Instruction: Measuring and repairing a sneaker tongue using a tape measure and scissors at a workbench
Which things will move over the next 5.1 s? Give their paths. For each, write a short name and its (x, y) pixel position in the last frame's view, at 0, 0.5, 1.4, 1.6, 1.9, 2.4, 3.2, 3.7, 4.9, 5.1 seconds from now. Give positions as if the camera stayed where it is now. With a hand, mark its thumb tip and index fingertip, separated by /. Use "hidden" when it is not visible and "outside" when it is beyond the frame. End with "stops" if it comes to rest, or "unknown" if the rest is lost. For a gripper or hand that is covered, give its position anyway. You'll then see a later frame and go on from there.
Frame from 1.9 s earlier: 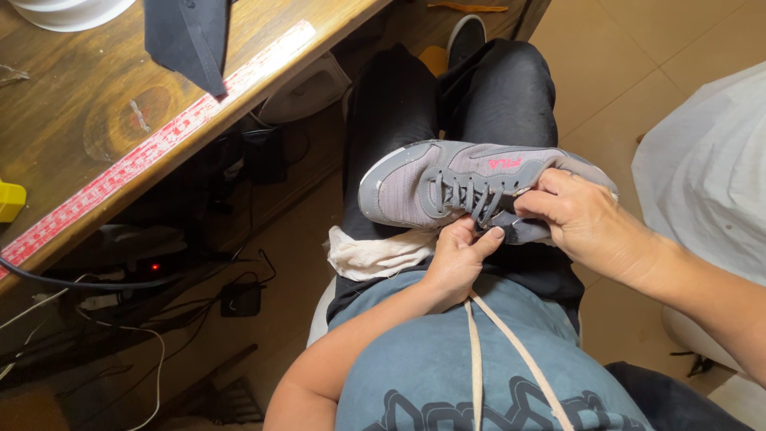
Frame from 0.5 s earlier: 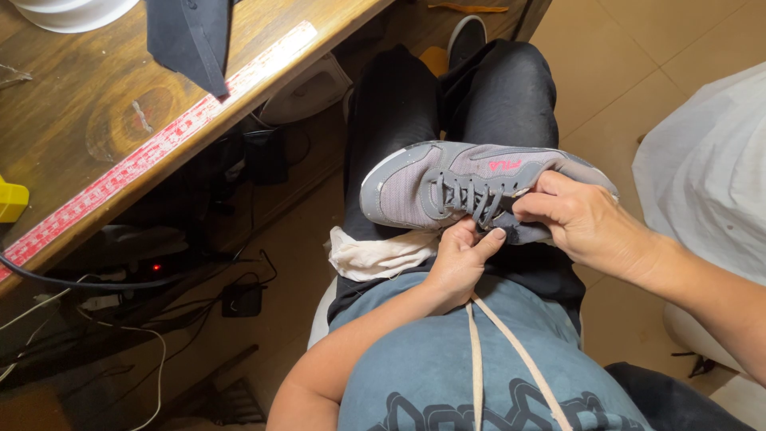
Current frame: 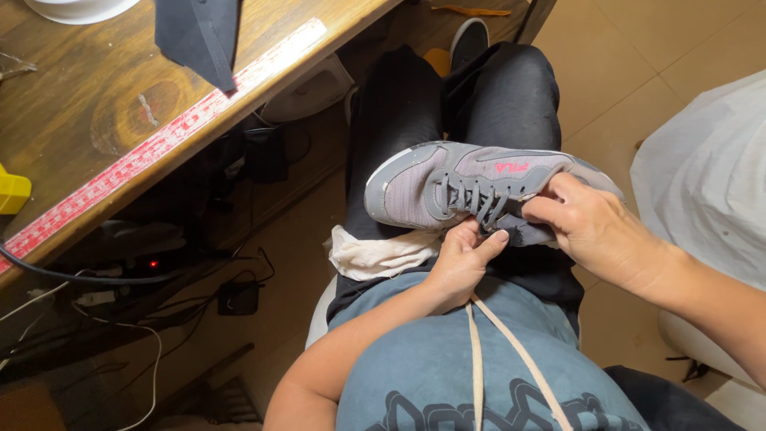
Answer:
left hand: (507, 232)/(511, 212) (510, 234)/(511, 220) (511, 224)/(508, 226) (509, 227)/(505, 229) (508, 234)/(501, 233) (508, 233)/(504, 229) (509, 233)/(504, 228) (510, 231)/(505, 229) (511, 241)/(480, 249) (512, 239)/(484, 247)
right hand: (549, 217)/(530, 216) (546, 217)/(524, 216) (526, 215)/(530, 221) (529, 228)/(529, 222) (536, 213)/(537, 218) (523, 221)/(530, 225) (524, 219)/(530, 224) (532, 232)/(510, 230) (545, 237)/(521, 232) (570, 209)/(558, 218)

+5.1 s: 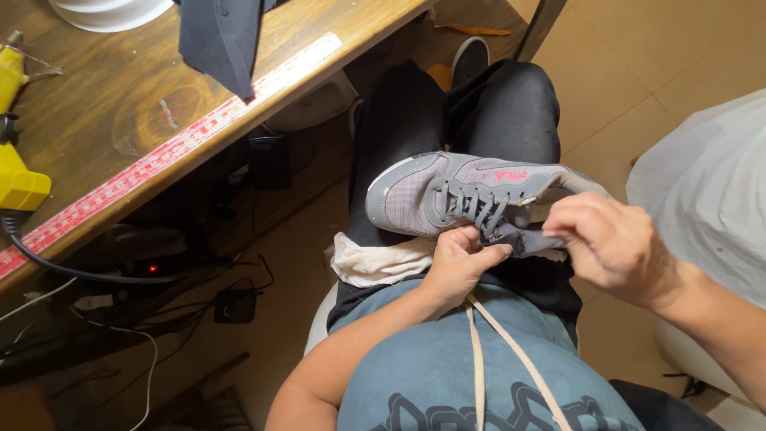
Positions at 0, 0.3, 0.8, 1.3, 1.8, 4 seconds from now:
gray and pink sneaker: (486, 200) (487, 200) (486, 199) (476, 182) (483, 146) (480, 163)
left hand: (510, 248)/(483, 255) (511, 249)/(474, 256) (510, 248)/(473, 255) (488, 238)/(489, 237) (493, 216)/(491, 213) (484, 213)/(484, 212)
right hand: (565, 218)/(553, 226) (530, 256)/(539, 242) (603, 187)/(608, 186) (521, 235)/(503, 231) (506, 194)/(504, 206) (729, 255)/(676, 243)

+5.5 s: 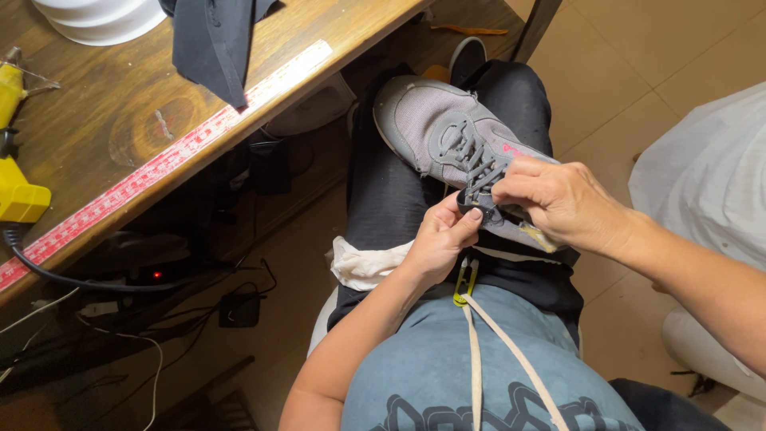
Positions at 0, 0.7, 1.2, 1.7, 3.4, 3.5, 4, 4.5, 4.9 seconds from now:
gray and pink sneaker: (470, 158) (474, 162) (474, 160) (477, 159) (491, 163) (487, 167) stops
sewing needle with dark thread: (485, 194) hidden hidden hidden hidden hidden (505, 202) (496, 198) (496, 202)
right hand: (504, 190)/(499, 204) (520, 194)/(523, 202) (510, 199)/(513, 197) (510, 200)/(513, 198) (677, 236)/(681, 234) (596, 226)/(575, 227) (536, 197)/(516, 198) (540, 189)/(514, 201) (521, 192)/(514, 201)

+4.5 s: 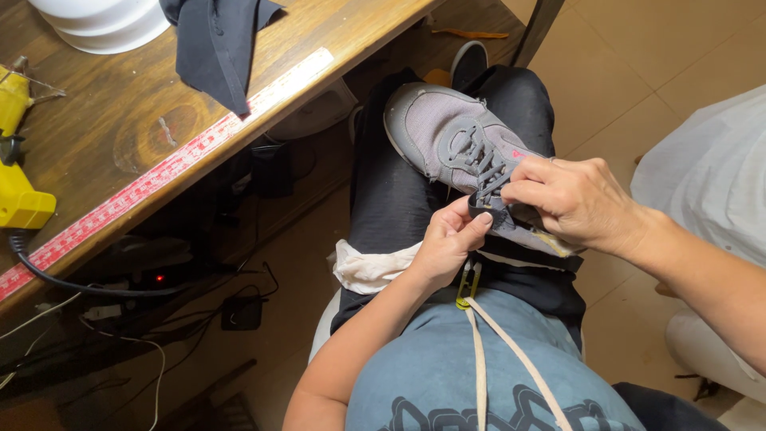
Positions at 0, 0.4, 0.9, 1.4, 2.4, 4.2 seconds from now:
sewing needle with dark thread: (497, 199) (497, 203) (496, 216) (500, 221) hidden hidden
right hand: (540, 190)/(514, 201) (521, 193)/(515, 202) (527, 199)/(513, 202) (518, 206)/(508, 204) (514, 219)/(508, 212) (647, 208)/(605, 217)

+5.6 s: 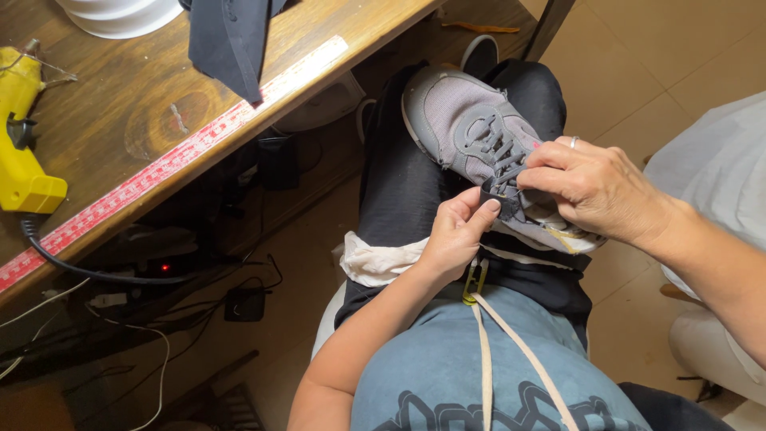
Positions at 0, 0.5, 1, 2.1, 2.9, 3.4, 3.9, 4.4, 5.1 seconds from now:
gray and pink sneaker: (497, 156) (499, 155) (504, 157) (503, 160) (512, 159) (516, 165) (516, 168) (508, 164) (508, 166)
sewing needle with dark thread: (507, 192) (513, 197) (524, 193) hidden hidden hidden hidden (522, 197) (519, 198)
left hand: (498, 201)/(505, 203) (500, 201)/(497, 211) (501, 205)/(506, 209) (510, 215)/(516, 206) (519, 209)/(509, 221) (511, 208)/(514, 210) (512, 211)/(512, 219) stops
right hand: (559, 181)/(526, 184) (539, 178)/(525, 190) (537, 181)/(534, 183) (524, 212)/(529, 209) (604, 246)/(565, 222) unknown

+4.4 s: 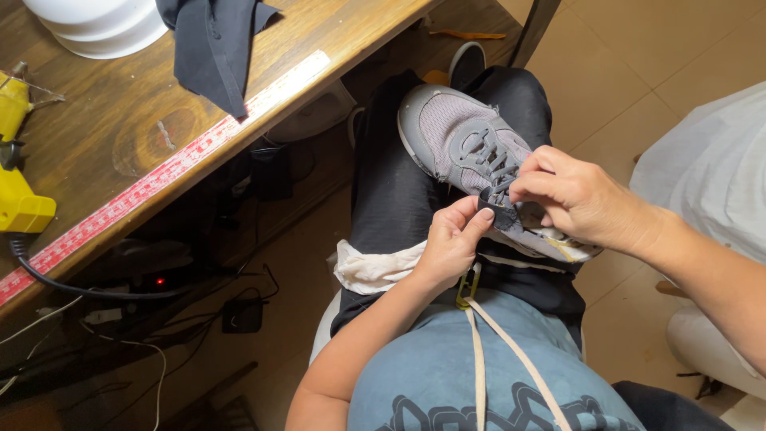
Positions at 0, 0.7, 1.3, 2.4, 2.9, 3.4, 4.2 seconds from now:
sewing needle with dark thread: (506, 198) (503, 198) (505, 199) (501, 210) (507, 216) hidden hidden
right hand: (541, 195)/(515, 202) (536, 185)/(512, 197) (535, 192)/(512, 201) (506, 203)/(516, 202) (511, 197)/(517, 202) (519, 221)/(506, 208) (516, 250)/(504, 249)

